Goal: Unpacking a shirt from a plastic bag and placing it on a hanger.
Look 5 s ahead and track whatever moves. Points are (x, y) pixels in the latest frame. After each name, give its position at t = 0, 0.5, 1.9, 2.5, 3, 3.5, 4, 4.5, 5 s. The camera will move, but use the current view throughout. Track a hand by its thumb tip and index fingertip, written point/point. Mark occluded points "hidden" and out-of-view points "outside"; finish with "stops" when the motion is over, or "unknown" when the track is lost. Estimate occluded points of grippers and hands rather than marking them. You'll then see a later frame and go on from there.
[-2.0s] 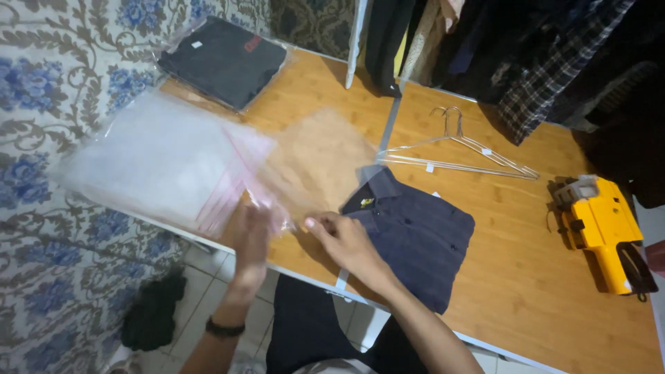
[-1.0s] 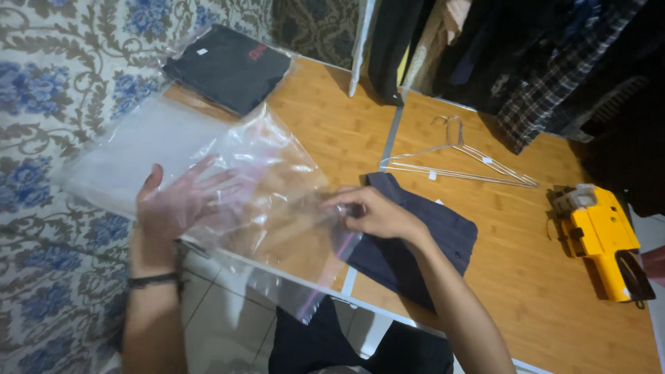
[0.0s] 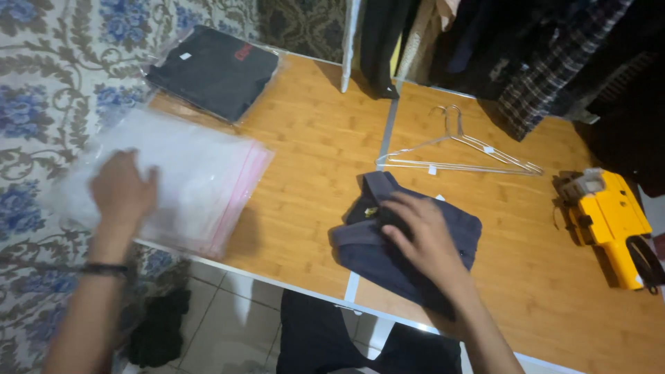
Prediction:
clear plastic bag with pink strip: (166, 185) (245, 196) stops
navy button-up shirt: (405, 244) (410, 243) (417, 261) (479, 206) (476, 252) (539, 202) (538, 212) (462, 227) (535, 253)
left hand: (154, 169)/(134, 153) (308, 207)/(303, 192) (397, 210)/(404, 198) (387, 237)/(410, 217) (431, 283)/(441, 282) (386, 266)/(405, 274) (321, 258)/(310, 266) (278, 179)/(285, 181) (332, 212)/(319, 194)
right hand: (383, 234)/(382, 207) (417, 242)/(434, 210) (466, 266)/(457, 233) (609, 200)/(588, 166) (604, 148)/(609, 131) outside outside outside outside

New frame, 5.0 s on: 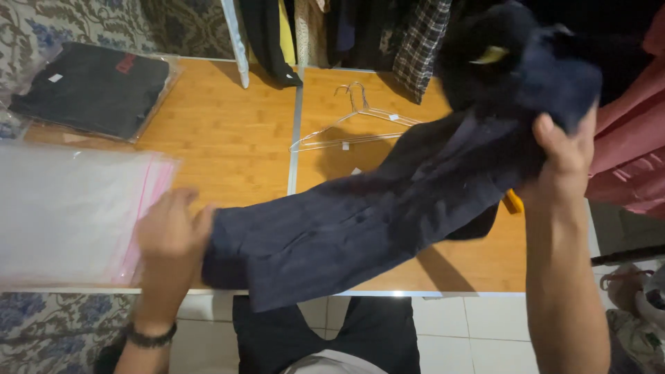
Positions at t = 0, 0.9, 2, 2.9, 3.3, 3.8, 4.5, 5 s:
navy button-up shirt: (410, 197) (368, 197) (358, 185) (334, 242) (360, 281) (334, 243) (326, 253) (326, 263)
left hand: (213, 208)/(195, 194) (285, 119)/(286, 119) (226, 153)/(230, 140) (206, 178)/(222, 160) (148, 285)/(184, 262) (212, 180)/(217, 168) (185, 203)/(190, 204) (174, 200)/(166, 199)
right hand: (541, 124)/(565, 67) (471, 115)/(480, 107) (478, 135)/(494, 136) (468, 203)/(469, 204) (563, 235)/(531, 223) (455, 186)/(447, 170) (469, 226)/(468, 210) (479, 224)/(500, 214)

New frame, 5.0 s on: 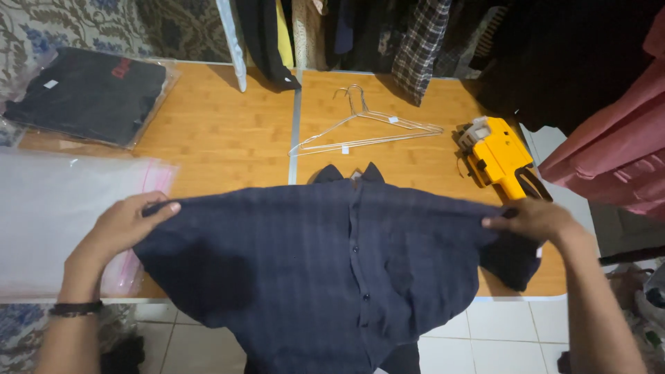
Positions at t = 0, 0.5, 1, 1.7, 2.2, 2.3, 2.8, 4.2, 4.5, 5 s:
navy button-up shirt: (332, 270) (334, 267) (340, 261) (338, 256) (334, 252) (333, 251) (335, 258) stops
yellow price label gun: (501, 158) (501, 158) (501, 158) (501, 158) (501, 158) (501, 158) (501, 158) (429, 144) (386, 162) (376, 174)
left hand: (176, 209)/(167, 208) (252, 192)/(241, 175) (315, 180)/(314, 162) (339, 185)/(344, 170) (336, 188)/(336, 176) (332, 192)/(333, 177) (330, 195)/(334, 181) (343, 208)/(360, 200) (349, 221)/(359, 205) (346, 226)/(359, 205)
right hand: (483, 227)/(504, 216) (418, 189)/(432, 169) (386, 173)/(398, 167) (355, 189)/(360, 174) (358, 194)/(367, 182) (355, 193)/(368, 185) (455, 171)/(469, 154) (445, 188)/(445, 180) (405, 197)/(402, 181) (402, 202)/(401, 197)

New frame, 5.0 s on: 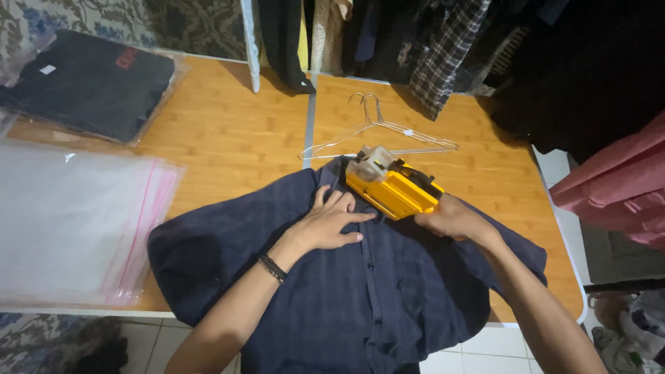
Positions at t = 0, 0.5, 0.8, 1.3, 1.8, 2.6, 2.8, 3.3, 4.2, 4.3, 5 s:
yellow price label gun: (393, 187) (405, 196) (451, 179) (511, 170) (507, 171) (503, 171) (505, 176) stops
left hand: (359, 240)/(373, 218) (360, 249)/(372, 220) (359, 243)/(372, 219) (360, 220)/(365, 206) (358, 218)/(362, 203) (356, 218)/(357, 212) (357, 217)/(355, 213) (354, 214)/(353, 211) (358, 213)/(358, 213) (357, 214)/(357, 215) (327, 205)/(318, 208)
right hand: (417, 218)/(416, 212) (434, 226)/(446, 232) (471, 219)/(475, 218) (506, 205)/(533, 196) (499, 202)/(541, 191) (499, 204)/(543, 191) (475, 190)/(490, 174) (360, 221)/(368, 220) (367, 214)/(365, 218) (366, 216)/(362, 219) (382, 208)/(390, 214)

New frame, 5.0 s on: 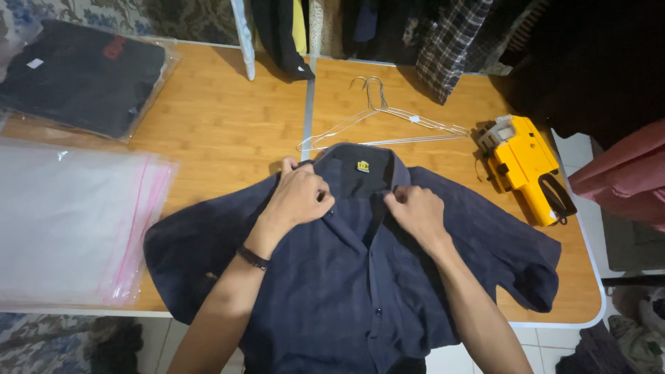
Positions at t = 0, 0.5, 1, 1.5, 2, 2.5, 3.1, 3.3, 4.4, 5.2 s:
wire hanger: (382, 127) (378, 125) (379, 123) (378, 121) (379, 117) (377, 114) (370, 103) (372, 99) (464, 133) (384, 150)
left hand: (330, 196)/(321, 200) (330, 201)/(332, 198) (329, 204)/(330, 200) (330, 203)/(331, 201) (330, 203)/(331, 200) (330, 202)/(331, 201) (330, 202)/(330, 200) (330, 201)/(330, 200) (357, 187)/(352, 176) (284, 136)/(287, 154)
right hand: (388, 198)/(396, 204) (405, 122)/(412, 117) (412, 112)/(415, 109) (414, 115)/(418, 115) (415, 116)/(416, 113) (420, 113)/(422, 112) (415, 111)/(418, 111) (417, 108)/(417, 110) (393, 142)/(381, 149) (476, 141)/(420, 136)

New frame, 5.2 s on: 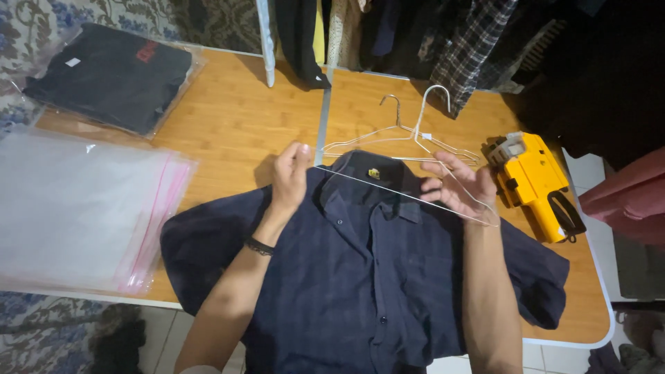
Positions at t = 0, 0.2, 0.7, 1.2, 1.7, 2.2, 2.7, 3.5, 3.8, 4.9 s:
wire hanger: (407, 166) (397, 170) (410, 173) (400, 102) (367, 156) (369, 165) (367, 164) (400, 145) (387, 141) (416, 188)
left hand: (308, 147)/(309, 164) (293, 142)/(297, 153) (313, 162)/(313, 166) (351, 187)/(335, 160) (331, 166)/(325, 156) (321, 162)/(320, 154) (318, 162)/(318, 152) (317, 162)/(317, 153) (318, 162)/(317, 153) (308, 165)/(295, 143)
right hand: (499, 163)/(442, 154) (437, 186)/(422, 154) (425, 151)/(418, 158) (442, 85)/(428, 102) (390, 118)/(385, 136) (384, 131)/(381, 147) (376, 137)/(372, 151) (405, 114)/(399, 129) (405, 119)/(400, 135) (423, 165)/(422, 171)

